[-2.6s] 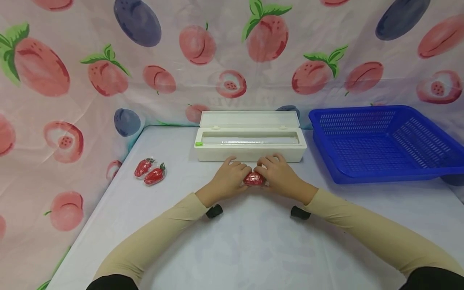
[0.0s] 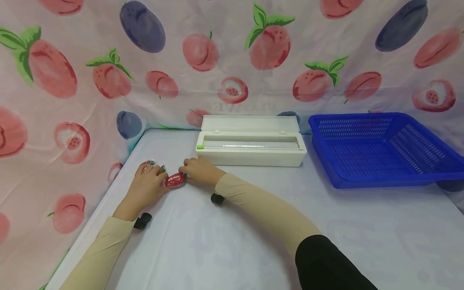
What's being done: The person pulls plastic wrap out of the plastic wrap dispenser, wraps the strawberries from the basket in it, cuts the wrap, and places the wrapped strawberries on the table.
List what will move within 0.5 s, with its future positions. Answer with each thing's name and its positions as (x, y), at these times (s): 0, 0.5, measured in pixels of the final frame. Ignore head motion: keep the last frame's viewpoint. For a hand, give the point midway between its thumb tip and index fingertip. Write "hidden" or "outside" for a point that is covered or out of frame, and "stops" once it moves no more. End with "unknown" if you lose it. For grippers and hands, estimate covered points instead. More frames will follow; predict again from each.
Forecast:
right hand: (184, 176) (177, 170)

